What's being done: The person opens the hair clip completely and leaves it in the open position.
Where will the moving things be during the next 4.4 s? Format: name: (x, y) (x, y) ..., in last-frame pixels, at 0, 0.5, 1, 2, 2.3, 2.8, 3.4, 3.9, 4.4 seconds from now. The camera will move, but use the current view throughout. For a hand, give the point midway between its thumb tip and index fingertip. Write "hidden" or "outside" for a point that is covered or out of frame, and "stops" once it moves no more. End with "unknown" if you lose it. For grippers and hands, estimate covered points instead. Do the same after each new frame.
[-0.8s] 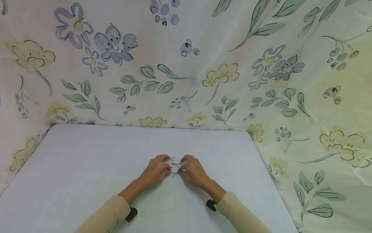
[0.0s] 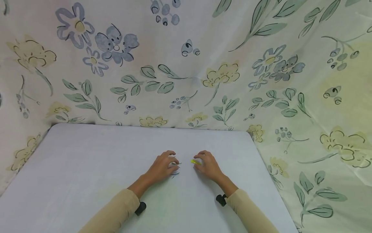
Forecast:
yellow hair clip: (194, 162) (195, 162) (194, 162) (193, 162) (193, 157) (194, 152) stops
left hand: (178, 167) (187, 163) (189, 165) (189, 162) (189, 156) (190, 151) stops
right hand: (194, 163) (198, 165) (198, 165) (196, 163) (196, 158) (198, 152) stops

